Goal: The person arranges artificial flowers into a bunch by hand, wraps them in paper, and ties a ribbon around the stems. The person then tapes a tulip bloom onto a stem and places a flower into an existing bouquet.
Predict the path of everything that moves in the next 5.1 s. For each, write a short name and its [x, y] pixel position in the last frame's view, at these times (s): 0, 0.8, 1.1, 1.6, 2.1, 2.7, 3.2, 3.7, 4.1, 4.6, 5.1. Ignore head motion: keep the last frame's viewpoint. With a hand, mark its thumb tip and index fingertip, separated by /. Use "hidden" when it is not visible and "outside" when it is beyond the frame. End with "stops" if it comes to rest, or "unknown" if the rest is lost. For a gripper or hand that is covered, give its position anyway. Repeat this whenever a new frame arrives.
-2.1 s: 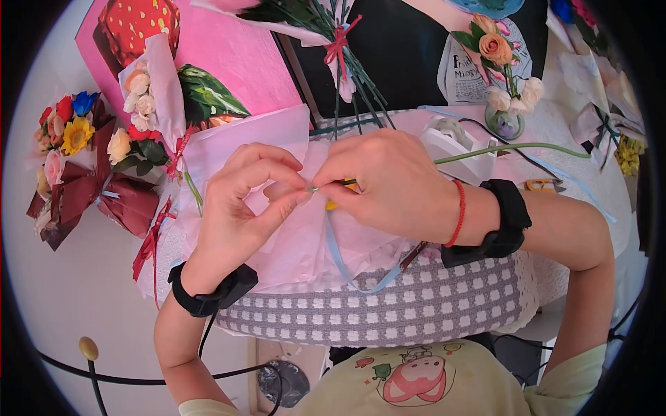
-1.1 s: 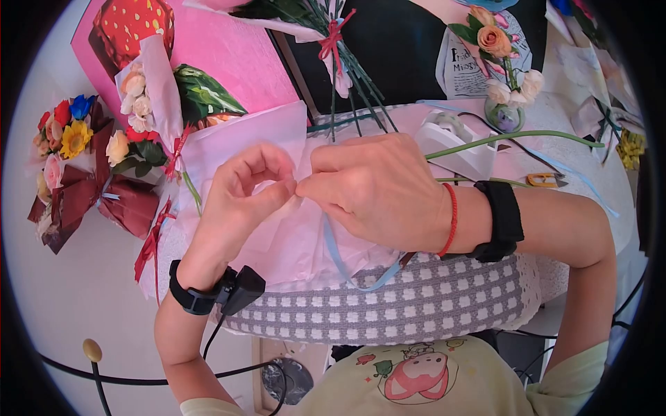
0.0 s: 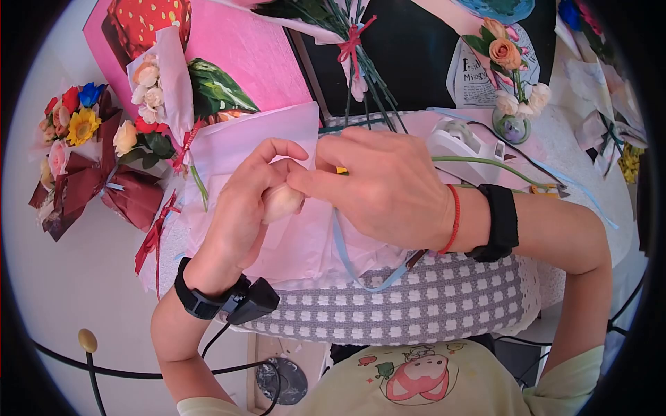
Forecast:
peach tulip with long green stem: [283, 202] [266, 122] [267, 119] [270, 116] [272, 119] [229, 75] [233, 77] [212, 74] [213, 62] [219, 59] [226, 113]
left hand: [279, 168]/[300, 158] [286, 155]/[266, 105] [281, 143]/[268, 107] [285, 140]/[269, 105] [292, 145]/[275, 104] [261, 96]/[272, 74] [256, 94]/[252, 73] [242, 88]/[248, 66] [233, 88]/[258, 68] [227, 88]/[261, 76] [236, 139]/[253, 125]
right hand: [328, 189]/[327, 184] [308, 141]/[298, 138] [309, 134]/[298, 139] [309, 137]/[303, 135] [303, 134]/[295, 140] [275, 90]/[271, 83] [276, 96]/[266, 93] [290, 113]/[294, 126] [285, 112]/[287, 132] [313, 110]/[319, 136] [493, 123]/[496, 131]

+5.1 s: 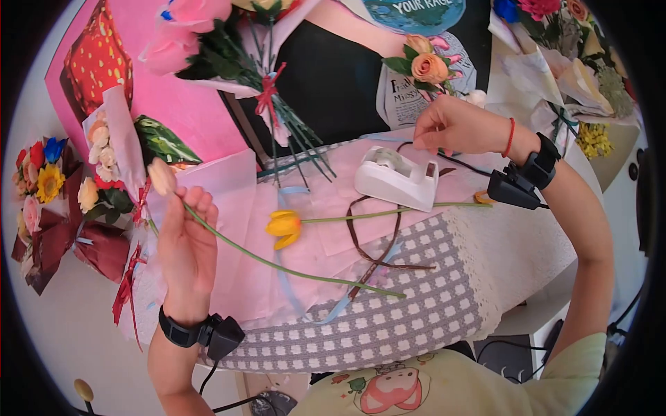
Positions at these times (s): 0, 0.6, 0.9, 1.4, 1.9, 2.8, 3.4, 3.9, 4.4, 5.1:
peach tulip with long green stem: [163, 178] [216, 214] [216, 214] [216, 214] [216, 214] [216, 214] [216, 214] [216, 214] [193, 229] [186, 233]
piece of clear tape: hidden hidden hidden hidden [438, 164] [448, 177] [372, 231] [231, 231] [208, 227] [204, 239]
left hand: [174, 202]/[187, 187] [258, 262]/[248, 220] [386, 203]/[403, 149] [388, 185]/[394, 152] [387, 186]/[395, 150] [385, 186]/[393, 155] [258, 193]/[268, 180] [200, 229]/[208, 202] [201, 235]/[204, 217] [198, 240]/[201, 221]
right hand: [419, 144]/[424, 151] [424, 162]/[422, 169] [423, 162]/[427, 168] [416, 156]/[418, 161] [445, 162]/[446, 168] [454, 182]/[456, 179] [380, 232]/[387, 226] [237, 229]/[245, 223] [210, 223]/[219, 216] [208, 231]/[219, 220]

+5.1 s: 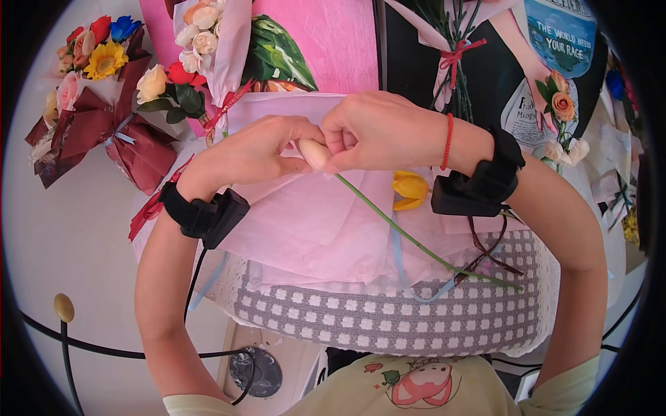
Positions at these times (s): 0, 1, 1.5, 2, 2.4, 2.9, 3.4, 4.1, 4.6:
peach tulip with long green stem: [315, 155] [327, 164] [324, 159] [326, 106] [333, 87] [339, 80] [350, 68] [349, 38] [343, 34]
piece of clear tape: [328, 172] [340, 186] [337, 178] [337, 128] [341, 114] [348, 102] [350, 93] [344, 68] [343, 65]
left hand: [309, 170]/[321, 150] [326, 187]/[337, 169] [320, 184]/[340, 159] [333, 135]/[318, 95] [332, 119]/[337, 106] [339, 109]/[353, 108] [337, 98]/[355, 98] [339, 70]/[339, 72] [337, 70]/[340, 67]
right hand: [338, 164]/[357, 156] [356, 177]/[367, 168] [353, 169]/[365, 156] [343, 131]/[345, 109] [351, 116]/[352, 100] [362, 105]/[355, 90] [367, 97]/[360, 96] [364, 63]/[354, 52] [371, 60]/[363, 40]

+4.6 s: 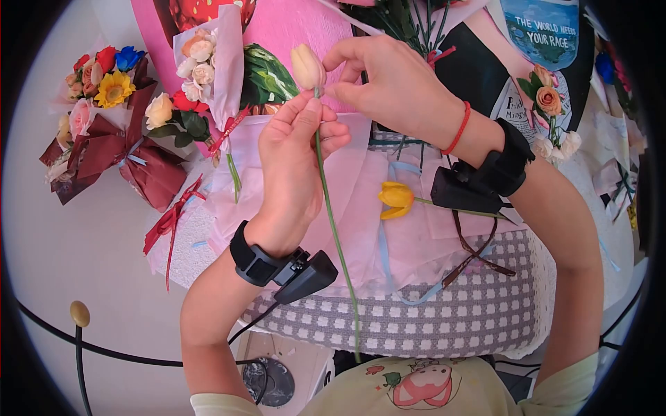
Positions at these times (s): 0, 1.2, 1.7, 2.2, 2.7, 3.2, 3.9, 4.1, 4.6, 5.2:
peach tulip with long green stem: [308, 69] [318, 58] [327, 59] [335, 62] [334, 57] [336, 49] [335, 43] [330, 41] [328, 33] [341, 29]
piece of clear tape: [317, 93] [323, 84] [333, 84] [337, 83] [340, 83] [337, 76] [336, 71] [333, 71] [329, 62] [338, 61]
left hand: [311, 98]/[316, 94] [316, 91]/[330, 93] [328, 93]/[335, 94] [339, 98]/[342, 94] [335, 97]/[345, 94] [327, 92]/[341, 89] [331, 89]/[344, 81] [328, 82]/[341, 82] [321, 70]/[338, 77] [326, 64]/[345, 79]
right hand: [342, 85]/[334, 66] [349, 84]/[337, 39] [351, 85]/[354, 62] [360, 79]/[366, 71] [359, 71]/[371, 69] [361, 77]/[364, 85] [358, 67]/[356, 68] [354, 66]/[355, 64] [351, 59]/[353, 55] [351, 63]/[347, 71]

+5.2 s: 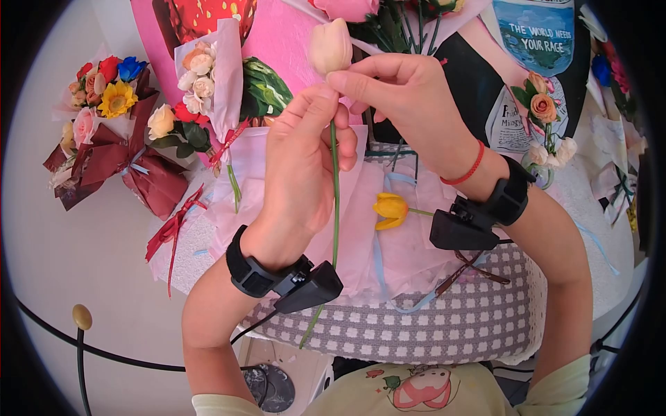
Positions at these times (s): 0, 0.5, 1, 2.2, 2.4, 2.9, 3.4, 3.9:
peach tulip with long green stem: [331, 49] [338, 48] [314, 28] [287, 78] [290, 72] stops
piece of clear tape: [328, 80] [336, 79] [320, 58] [313, 90] [317, 86] hidden hidden hidden
left hand: [317, 84]/[336, 98] [328, 84]/[355, 95] [309, 67]/[335, 69] [274, 61]/[285, 54] [278, 52]/[289, 55] [282, 50]/[288, 53] [288, 51]/[295, 55] [276, 46]/[297, 57]
right hand: [341, 82]/[338, 89] [350, 81]/[343, 86] [341, 91]/[325, 110] [354, 104]/[353, 98] [334, 94]/[336, 80] [327, 85]/[331, 77] [340, 90]/[335, 83] [332, 89]/[337, 76]

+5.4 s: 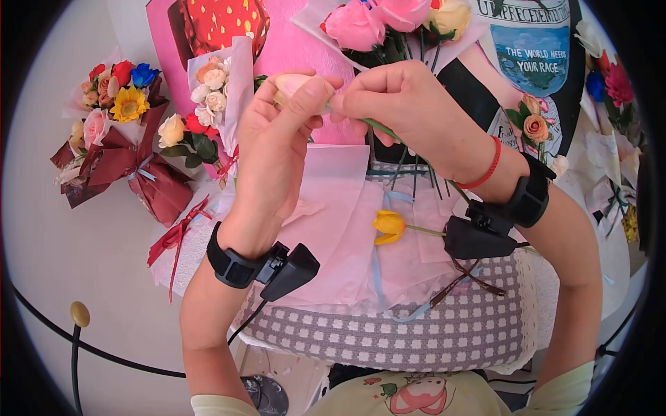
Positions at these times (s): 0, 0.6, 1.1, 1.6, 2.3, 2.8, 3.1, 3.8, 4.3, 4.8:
peach tulip with long green stem: [304, 92] [310, 90] [301, 71] [297, 59] [296, 26] outside outside outside outside outside
piece of clear tape: [329, 105] [332, 101] [330, 91] [329, 80] hidden hidden hidden hidden hidden hidden
left hand: [305, 80]/[315, 68] [303, 83]/[294, 57] [316, 86]/[336, 74] [319, 85]/[343, 74] [313, 55]/[330, 50] outside outside outside outside [398, 22]/[405, 14]
right hand: [340, 107]/[344, 123] [338, 102]/[343, 122] [342, 88]/[348, 118] [345, 80]/[345, 114] [344, 91]/[338, 111] [340, 119]/[345, 132] [353, 130]/[357, 145] [357, 136]/[356, 148] [359, 135]/[366, 150] [363, 138]/[364, 153]

